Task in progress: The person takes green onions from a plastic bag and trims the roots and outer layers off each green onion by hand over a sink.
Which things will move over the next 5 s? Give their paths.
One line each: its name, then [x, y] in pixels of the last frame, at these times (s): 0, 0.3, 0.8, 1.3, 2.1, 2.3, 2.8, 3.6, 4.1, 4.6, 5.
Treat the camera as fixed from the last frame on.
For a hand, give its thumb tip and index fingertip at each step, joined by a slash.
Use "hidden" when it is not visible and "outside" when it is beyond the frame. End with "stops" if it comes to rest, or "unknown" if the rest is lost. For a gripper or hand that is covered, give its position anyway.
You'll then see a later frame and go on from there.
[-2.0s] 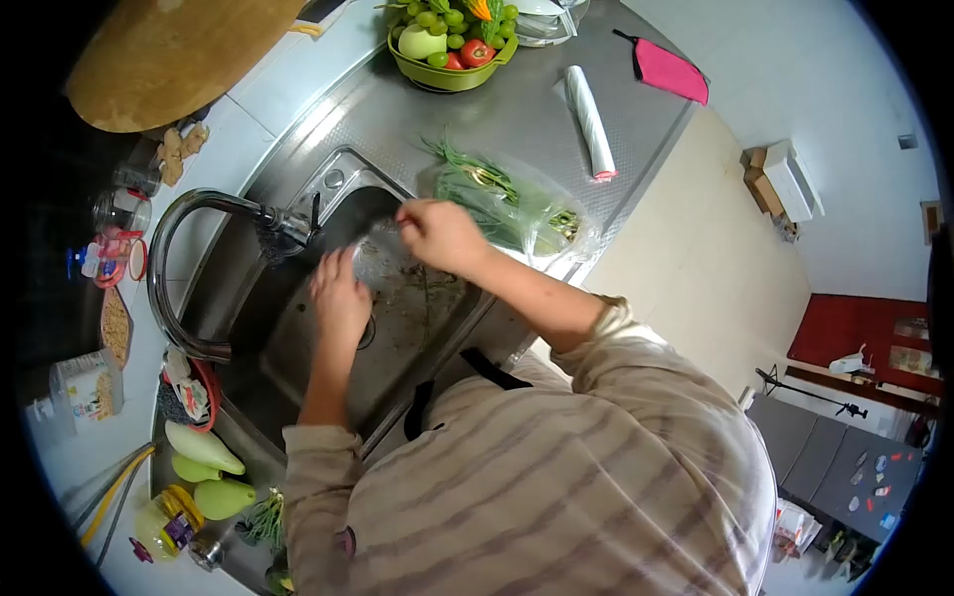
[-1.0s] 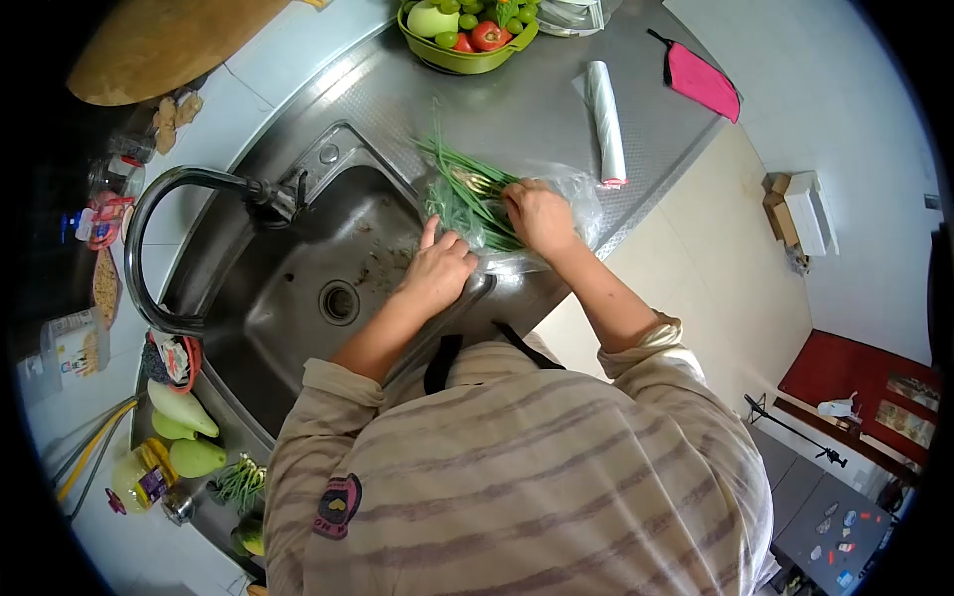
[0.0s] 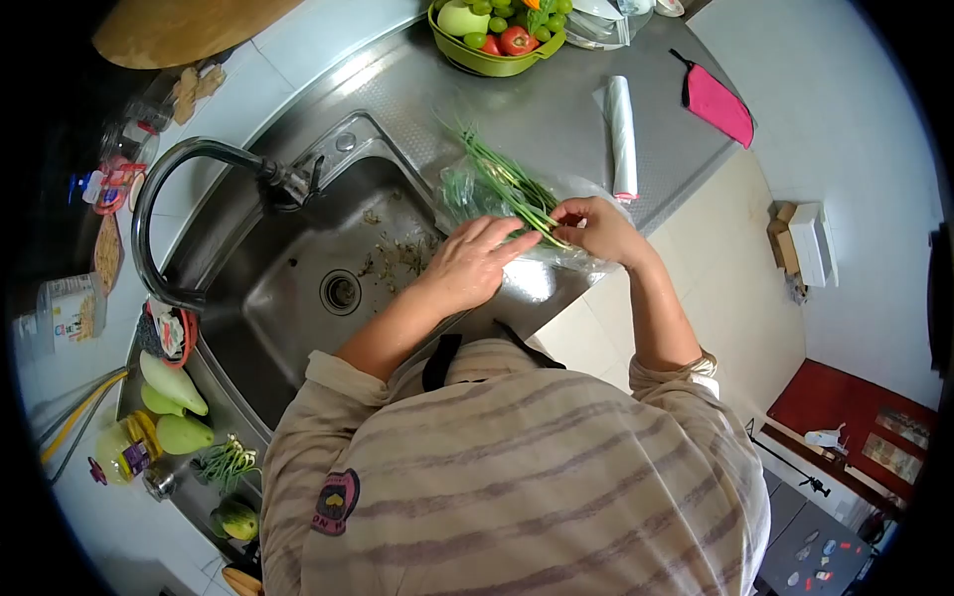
green onion: [522, 201] [534, 184] [585, 151] [542, 135] [391, 161] [348, 170] [292, 212] [279, 219] [249, 226] [259, 238] [259, 260]
left hand: [496, 258]/[535, 234] [504, 261]/[534, 250] [531, 241]/[560, 243] [500, 212]/[517, 189] [428, 191]/[436, 186] [399, 190]/[407, 186] [359, 226]/[366, 219] [315, 216]/[325, 215] [265, 221]/[269, 215] [316, 240]/[315, 228] [300, 243]/[295, 229]
right hand: [557, 236]/[553, 229] [572, 211]/[566, 208] [589, 166]/[569, 165] [552, 197]/[528, 180] [500, 222]/[493, 198] [469, 228]/[469, 211] [401, 243]/[404, 229] [407, 254]/[415, 244] [455, 224]/[458, 218] [382, 241]/[384, 231] [403, 219]/[401, 209]

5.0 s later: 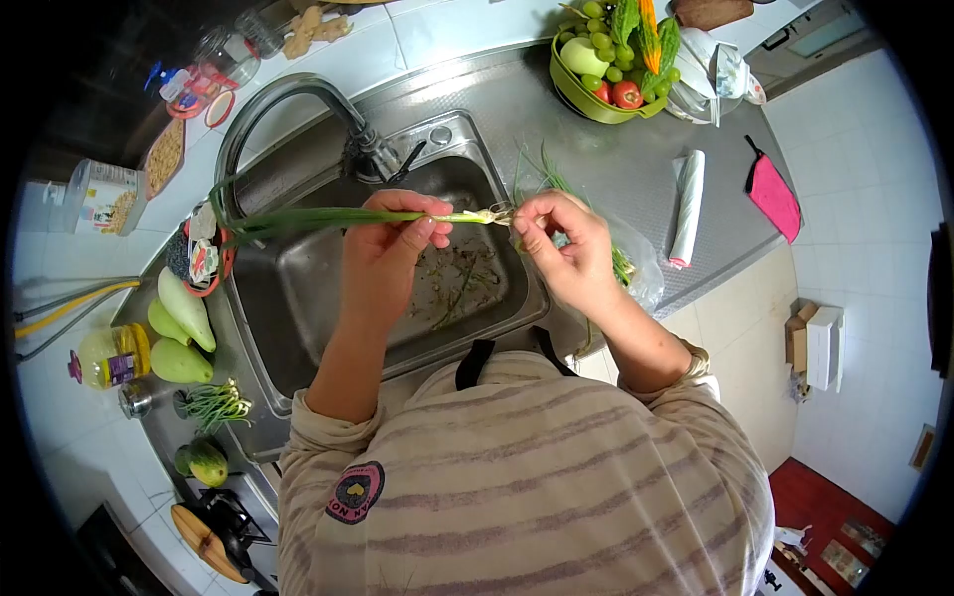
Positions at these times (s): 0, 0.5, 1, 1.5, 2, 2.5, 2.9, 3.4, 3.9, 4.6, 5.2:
green onion: [373, 218] [380, 220] [381, 224] [382, 239] [382, 223] [379, 228] [380, 236] [381, 226] [381, 234] [377, 249] [365, 228]
left hand: [425, 217]/[425, 202] [444, 228]/[441, 207] [454, 232]/[450, 213] [461, 235]/[454, 222] [443, 226]/[431, 211] [432, 228]/[420, 215] [444, 232]/[433, 219] [429, 226]/[417, 212] [436, 229]/[422, 216] [413, 246]/[399, 237] [408, 229]/[400, 221]
right hand: [523, 228]/[525, 219] [497, 240]/[496, 225] [496, 247]/[496, 235] [498, 238]/[504, 231] [494, 248]/[488, 219] [504, 229]/[504, 222] [494, 244]/[492, 235] [492, 243]/[486, 231] [486, 248]/[479, 238] [505, 213]/[491, 202] [477, 248]/[474, 231]

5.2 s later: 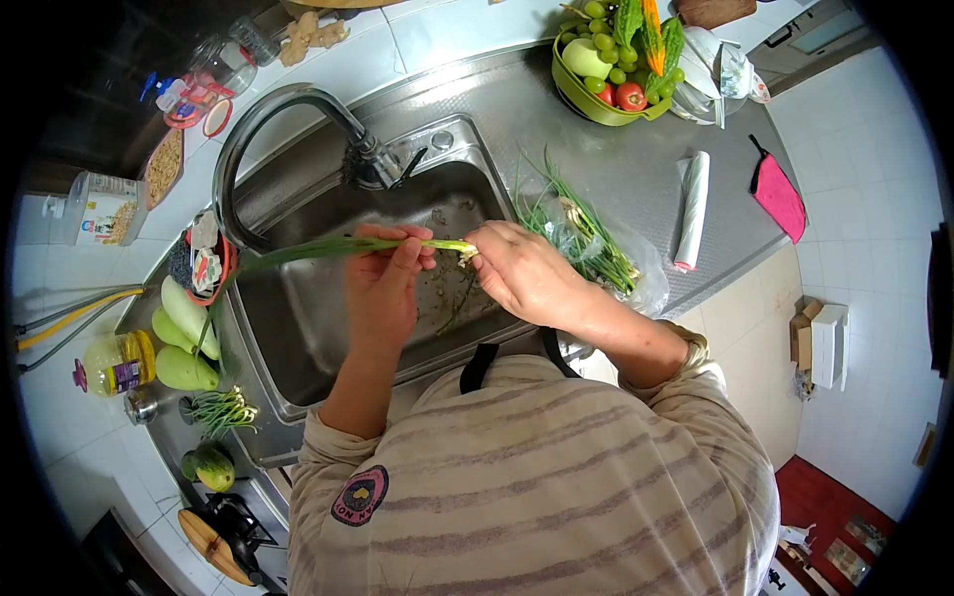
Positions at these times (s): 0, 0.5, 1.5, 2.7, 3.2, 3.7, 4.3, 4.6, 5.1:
green onion: [365, 244] [386, 239] [440, 250] [189, 396] [192, 407] [195, 412] [185, 390] [185, 393] [179, 385]
green onion: hidden hidden [589, 314] [197, 386] [192, 396] [204, 399] [189, 377] [187, 382] [181, 367]
left hand: [409, 244]/[400, 236] [416, 240]/[417, 239] [486, 303]/[499, 293] [229, 400]/[227, 390] [236, 403]/[237, 395] [231, 397]/[227, 387] [206, 380]/[198, 370] [214, 389]/[205, 379] [220, 391]/[216, 379]
right hand: [479, 263]/[476, 245] [484, 270]/[478, 255] [570, 283]/[583, 305] [262, 404]/[256, 393] [253, 407]/[241, 405] [251, 379]/[251, 380] [265, 377]/[255, 366] [245, 404]/[228, 393] [249, 409]/[238, 407]

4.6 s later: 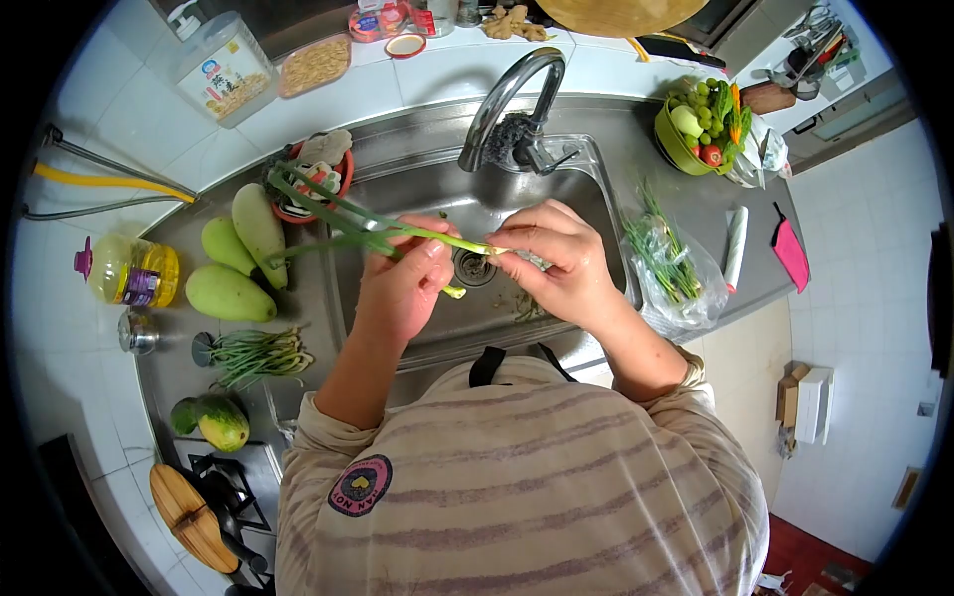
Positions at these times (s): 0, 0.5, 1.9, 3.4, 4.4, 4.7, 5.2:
green onion: [373, 246] [371, 233] [374, 247] [378, 214] hidden hidden hidden
green onion: [400, 228] [400, 208] [392, 228] [413, 199] hidden hidden hidden
left hand: [431, 250]/[436, 230] [449, 251]/[453, 235] [433, 245]/[435, 231] [436, 237]/[453, 225] [254, 335]/[265, 336] [282, 314]/[281, 308] [467, 280]/[468, 264]
right hand: [499, 265]/[498, 241] [495, 274]/[496, 262] [521, 229]/[515, 209] [452, 266]/[453, 267] [487, 290]/[489, 281] [432, 251]/[430, 242] [586, 298]/[585, 292]

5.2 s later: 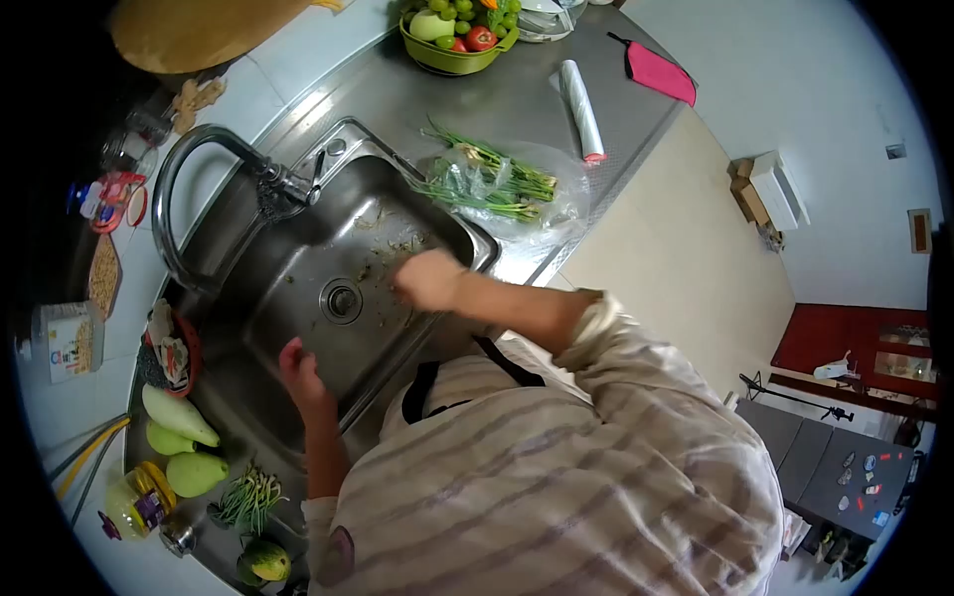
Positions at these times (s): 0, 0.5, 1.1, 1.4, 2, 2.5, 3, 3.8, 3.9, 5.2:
green onion: hidden hidden hidden [530, 183] [588, 92] [293, 225] [203, 378] [174, 402] [168, 404] [181, 419]
thin green onion: hidden hidden hidden hidden [569, 108] [287, 241] [202, 385] [171, 407] [165, 408] [211, 292]
left hand: [305, 359]/[299, 343] [510, 227]/[530, 210] [509, 234]/[532, 215] [499, 227]/[515, 207] [535, 216]/[545, 186] [312, 257]/[314, 233] [231, 383]/[221, 359] [177, 401]/[175, 392] [170, 403]/[170, 398] [203, 397]/[198, 393]
right hand: [415, 296]/[414, 288] [544, 224]/[543, 224] [544, 223]/[547, 217] [570, 186]/[572, 188] [610, 138]/[604, 138] [368, 239]/[357, 249] [240, 383]/[235, 373] [254, 361]/[250, 354] [263, 341]/[260, 334] [247, 341]/[227, 323]

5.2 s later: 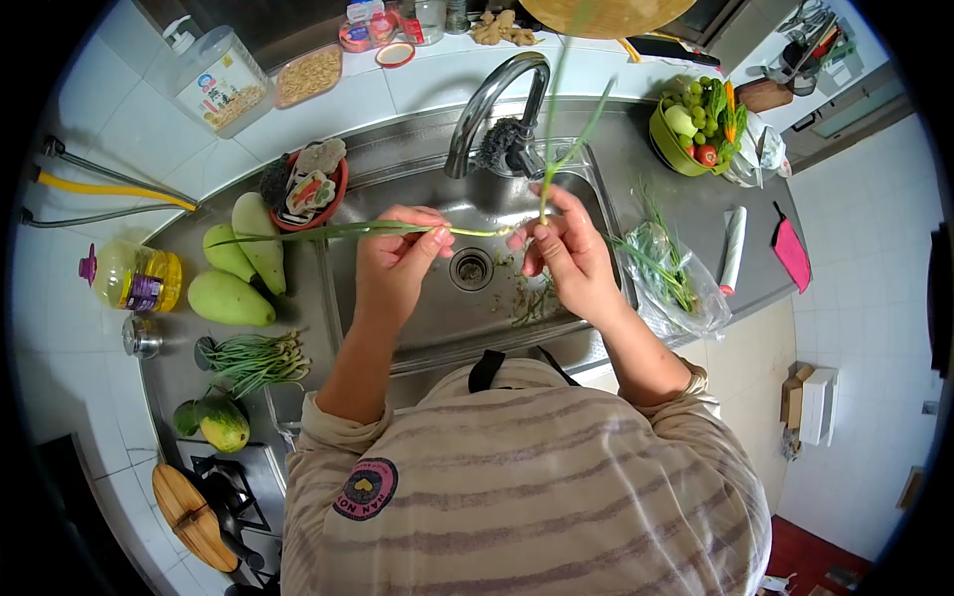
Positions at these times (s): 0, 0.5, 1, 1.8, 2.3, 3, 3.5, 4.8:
green onion: [385, 228] [398, 218] [414, 244] [388, 264] [383, 265] [406, 249] [386, 239] [380, 242]
thin green onion: [549, 171] [442, 212] [441, 199] [458, 244] [458, 235] [466, 193] [406, 223] [400, 226]
left hand: [436, 232]/[437, 224] [429, 230]/[428, 228] [439, 242]/[434, 239] [436, 252]/[432, 245] [441, 252]/[437, 246] [415, 248]/[421, 237] [416, 230]/[435, 218] [420, 230]/[426, 224]
right hand: [545, 227]/[530, 201] [502, 262]/[495, 257] [502, 237]/[500, 240] [484, 264]/[484, 250] [484, 257]/[487, 251] [501, 240]/[490, 238] [504, 270]/[498, 256] [491, 246]/[494, 247]

